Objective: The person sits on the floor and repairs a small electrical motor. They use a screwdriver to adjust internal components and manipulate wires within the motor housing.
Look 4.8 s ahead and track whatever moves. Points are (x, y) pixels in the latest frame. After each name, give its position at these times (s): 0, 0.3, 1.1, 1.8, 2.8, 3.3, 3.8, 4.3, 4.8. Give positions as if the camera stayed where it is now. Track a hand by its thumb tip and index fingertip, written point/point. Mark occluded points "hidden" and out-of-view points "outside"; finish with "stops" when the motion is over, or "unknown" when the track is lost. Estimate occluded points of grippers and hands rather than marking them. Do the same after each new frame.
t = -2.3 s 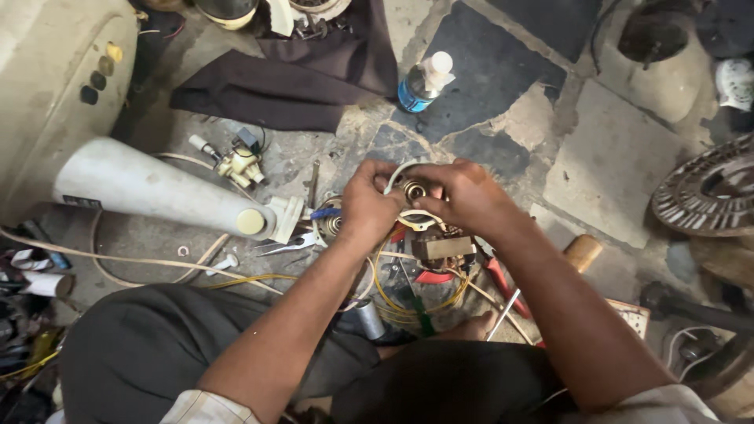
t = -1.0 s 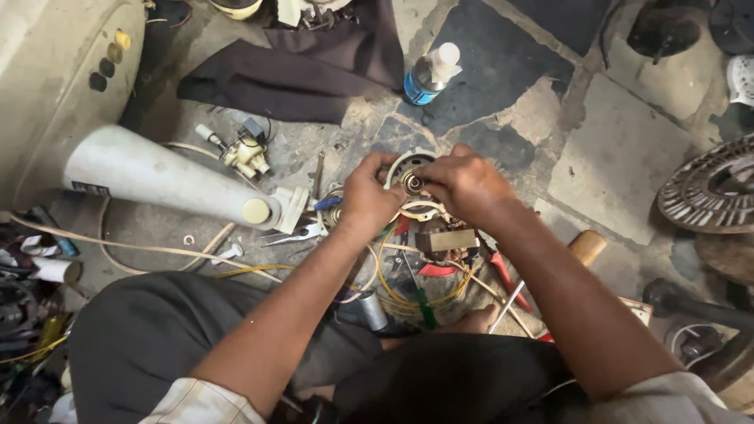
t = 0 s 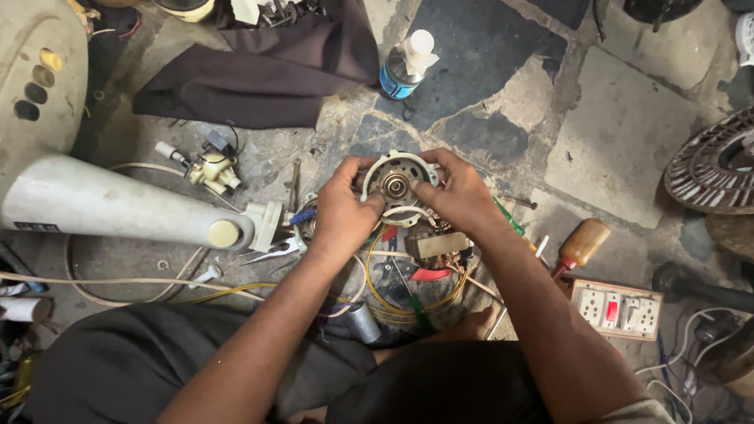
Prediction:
small brass bearing retainer ring: (396, 186) (395, 188) (395, 183) (395, 181) (396, 189) (379, 164) (396, 187) (398, 185) hidden
left hand: (381, 193)/(378, 165) (380, 196)/(380, 165) (395, 183)/(371, 160) (389, 177)/(369, 148) (388, 196)/(389, 170) (375, 183)/(378, 144) (388, 184)/(388, 182) (385, 182)/(386, 171) (385, 178)/(390, 174)

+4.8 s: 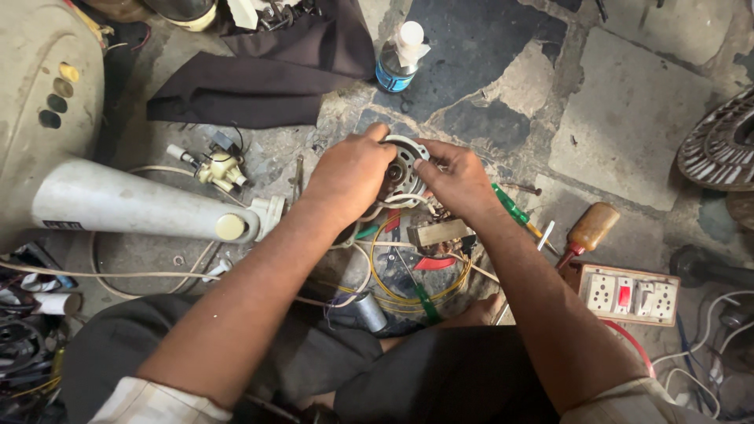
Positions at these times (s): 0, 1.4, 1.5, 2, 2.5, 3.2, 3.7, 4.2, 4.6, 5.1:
left hand: (381, 165)/(387, 162) (379, 176)/(385, 166) (382, 180)/(383, 171) (380, 172)/(385, 167) (380, 177)/(387, 160) (382, 185)/(386, 158) (379, 184)/(383, 162) (380, 185)/(391, 157) (386, 195)/(365, 158) (394, 179)/(373, 164)
right hand: (417, 167)/(411, 144) (415, 164)/(412, 142) (416, 166)/(412, 141) (413, 165)/(410, 140) (395, 170)/(400, 128) (395, 170)/(400, 153) (392, 174)/(397, 154) (402, 180)/(396, 165) (408, 180)/(398, 167) (394, 178)/(400, 171)

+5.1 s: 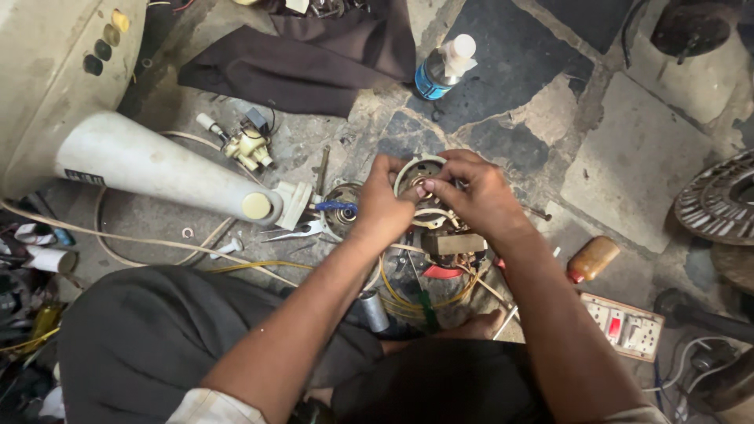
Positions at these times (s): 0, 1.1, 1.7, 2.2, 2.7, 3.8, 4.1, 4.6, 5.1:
round metal motor end housing: (424, 190) (426, 191) (427, 194) (429, 196) (422, 189) (421, 198) (418, 199) (391, 186) (351, 151)
small brass bearing retainer ring: (422, 188) (424, 189) (423, 188) (426, 190) (420, 187) (421, 197) (419, 196) (389, 186) hidden
left hand: (425, 187)/(406, 168) (426, 197)/(417, 172) (424, 194)/(421, 173) (428, 197)/(426, 175) (417, 185)/(413, 175) (418, 187)/(420, 179) (411, 185)/(401, 168) (386, 180)/(391, 174) (347, 143)/(348, 138)
right hand: (430, 187)/(435, 181) (430, 180)/(431, 175) (427, 176)/(427, 170) (430, 176)/(428, 175) (436, 205)/(430, 176) (432, 193)/(429, 183) (432, 193)/(428, 179) (466, 253)/(469, 246) (375, 312)/(379, 297)

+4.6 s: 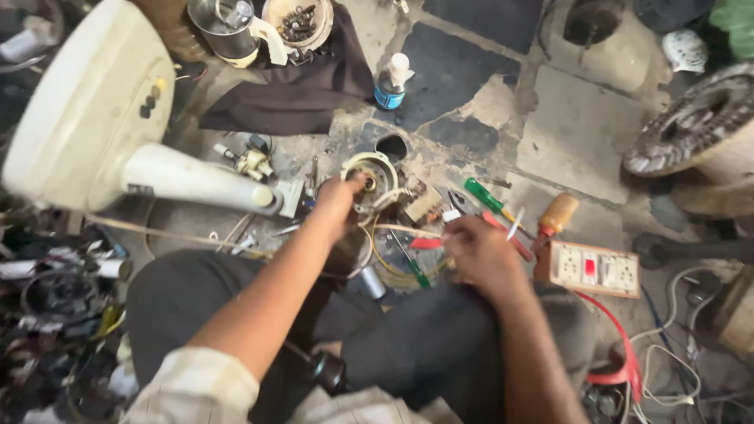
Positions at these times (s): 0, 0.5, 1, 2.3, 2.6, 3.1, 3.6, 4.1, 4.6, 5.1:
round metal motor end housing: (370, 183) (325, 154) (388, 128) (380, 177) (379, 178) (381, 180) stops
small brass bearing retainer ring: (368, 183) hidden hidden (377, 178) (377, 181) (379, 180) (380, 180) stops
thin screwdriver with dark green handle: (413, 264) (413, 264) (403, 248) (442, 232) (436, 228) (425, 226) (427, 228) (451, 228) (435, 223) (444, 187)
left hand: (363, 177)/(367, 170) (321, 147)/(321, 141) (385, 118)/(381, 112) (376, 166)/(378, 159) (376, 169)/(375, 154) (378, 173)/(370, 149) (380, 171)/(375, 151) (386, 176)/(383, 161) (384, 167)/(384, 159) (388, 175)/(388, 157)
right hand: (449, 236)/(452, 229) (368, 305)/(370, 291) (423, 254)/(419, 245) (440, 226)/(451, 209) (427, 222)/(442, 210) (421, 221)/(433, 207) (427, 224)/(434, 209) (448, 221)/(450, 199) (434, 222)/(437, 201) (463, 186)/(453, 172)

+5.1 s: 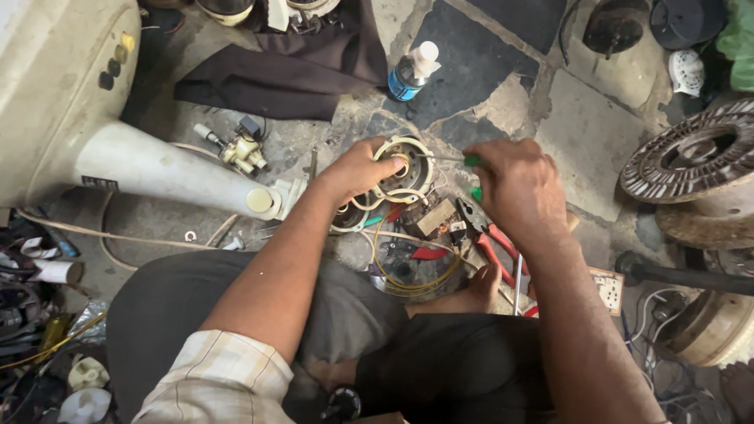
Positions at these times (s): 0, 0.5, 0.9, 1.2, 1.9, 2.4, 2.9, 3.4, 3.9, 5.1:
round metal motor end housing: (402, 170) (402, 172) (401, 176) (400, 176) (398, 176) (397, 179) (398, 179) (399, 179) (399, 189) (406, 179)
thin screwdriver with dark green handle: (467, 160) (446, 155) (434, 157) (433, 155) (422, 153) (436, 154) (448, 197) (454, 196) hidden (453, 200)
left hand: (404, 163)/(402, 149) (401, 165)/(398, 147) (398, 164)/(405, 158) (397, 166)/(406, 158) (389, 163)/(398, 156) (389, 162)/(399, 162) (394, 166)/(402, 160) (395, 168)/(404, 162) (401, 179)/(410, 176) (401, 165)/(408, 158)
right hand: (478, 169)/(469, 156) (425, 172)/(431, 152) (410, 170)/(411, 163) (409, 170)/(411, 159) (394, 175)/(404, 163) (421, 161)/(433, 149) (448, 206)/(440, 187) (446, 200)/(438, 184) (414, 190)/(413, 180) (444, 202)/(439, 185)

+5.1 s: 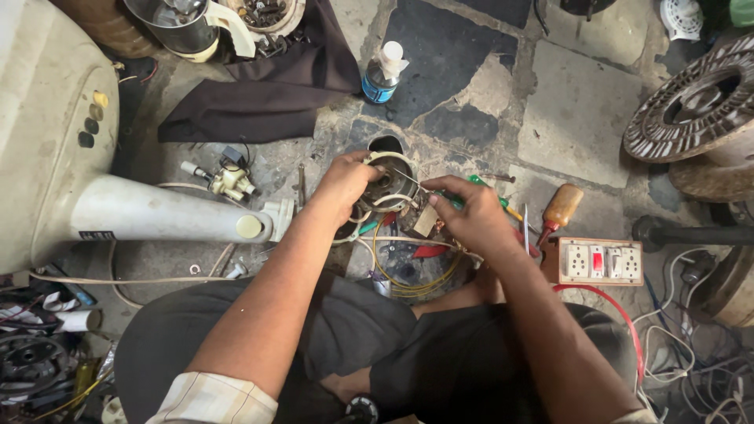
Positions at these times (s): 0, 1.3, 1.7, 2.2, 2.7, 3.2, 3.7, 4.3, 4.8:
thin screwdriver with dark green handle: (436, 196) (430, 212) (436, 205) (436, 200) (420, 196) (414, 199) (416, 195) (432, 197) (451, 201)
right hand: (427, 200)/(421, 183) (425, 216)/(424, 198) (431, 209)/(427, 192) (429, 209)/(426, 189) (416, 205)/(416, 193) (415, 207)/(409, 199) (422, 202)/(415, 197) (445, 204)/(437, 192) (440, 204)/(448, 196)

